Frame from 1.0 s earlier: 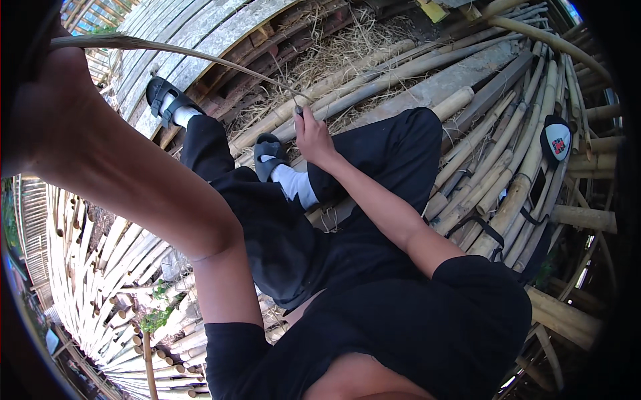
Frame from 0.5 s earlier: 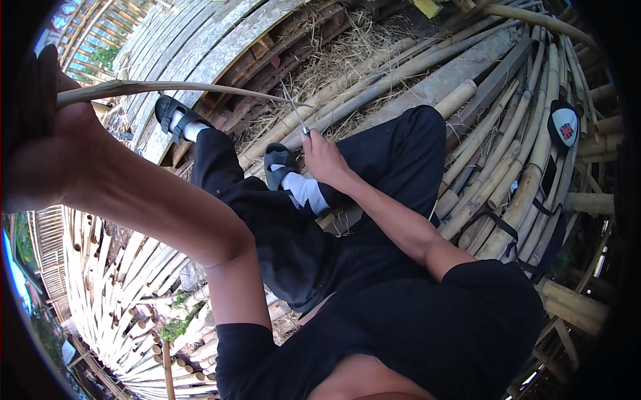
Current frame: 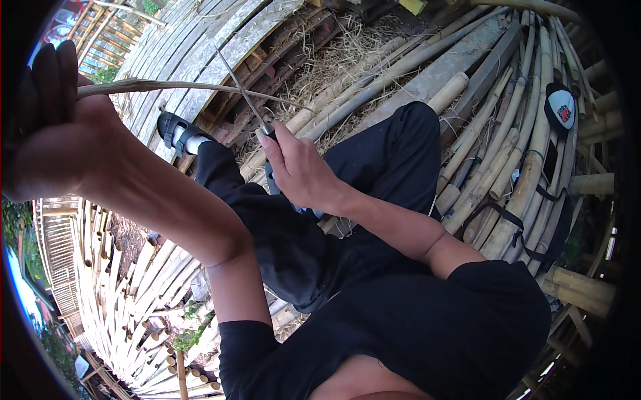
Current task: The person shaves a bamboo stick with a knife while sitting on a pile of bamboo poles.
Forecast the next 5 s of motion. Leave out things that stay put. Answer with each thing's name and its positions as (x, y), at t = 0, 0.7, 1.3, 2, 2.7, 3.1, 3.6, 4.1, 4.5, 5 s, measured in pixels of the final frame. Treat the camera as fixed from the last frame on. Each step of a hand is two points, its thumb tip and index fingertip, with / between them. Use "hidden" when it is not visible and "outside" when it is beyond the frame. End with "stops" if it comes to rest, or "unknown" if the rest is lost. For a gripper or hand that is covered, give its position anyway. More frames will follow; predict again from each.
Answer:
thin bamboo strip: (195, 86) (197, 72) (217, 45) (219, 41) (213, 36) (219, 47) (244, 67) (244, 64) (250, 60) (217, 71)
knife with dark handle: (250, 105) (254, 89) (266, 76) (247, 56) (236, 38) (221, 41) (288, 87) (286, 88) (287, 84) (254, 75)
right hand: (269, 139)/(277, 143) (276, 123)/(285, 133) (280, 107)/(290, 117) (259, 90)/(274, 101) (249, 82)/(265, 99) (234, 77)/(258, 94) (284, 112)/(297, 120) (288, 110)/(300, 122) (285, 102)/(297, 115) (263, 101)/(276, 113)

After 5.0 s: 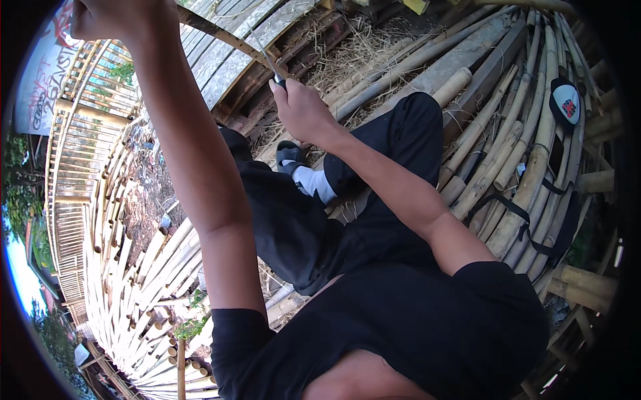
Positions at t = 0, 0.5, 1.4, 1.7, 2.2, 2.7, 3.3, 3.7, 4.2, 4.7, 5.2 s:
thin bamboo strip: (238, 44) (248, 33) (235, 48) (231, 51) (237, 50) (231, 54) (227, 61) (234, 55) (221, 57) (236, 38) (234, 18)
knife with dark handle: (269, 62) (303, 83) (311, 98) (286, 83) (312, 100) (324, 110) (317, 102) (323, 112) (282, 93) (250, 61) (252, 34)
right hand: (277, 84)/(289, 97) (305, 106)/(311, 121) (310, 115)/(318, 125) (295, 107)/(303, 116) (308, 112)/(316, 122) (320, 121)/(325, 125) (314, 115)/(320, 121) (319, 122)/(321, 133) (295, 112)/(303, 126) (268, 86)/(279, 98) (258, 65)/(274, 82)

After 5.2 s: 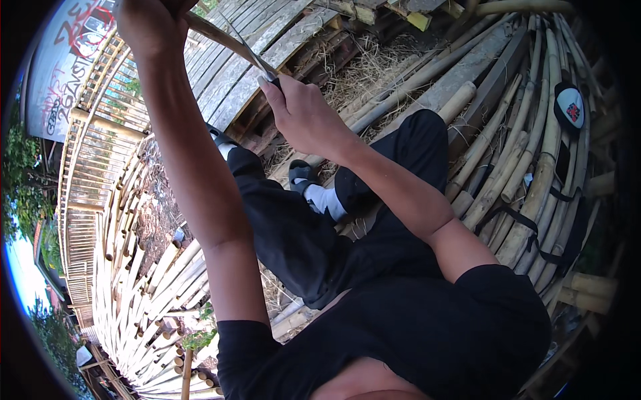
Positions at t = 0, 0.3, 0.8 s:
thin bamboo strip: (238, 48) (247, 42) (257, 40)
knife with dark handle: (256, 60) (301, 85) (305, 84)
right hand: (264, 90)/(279, 106) (309, 101)/(318, 112) (308, 98)/(317, 115)

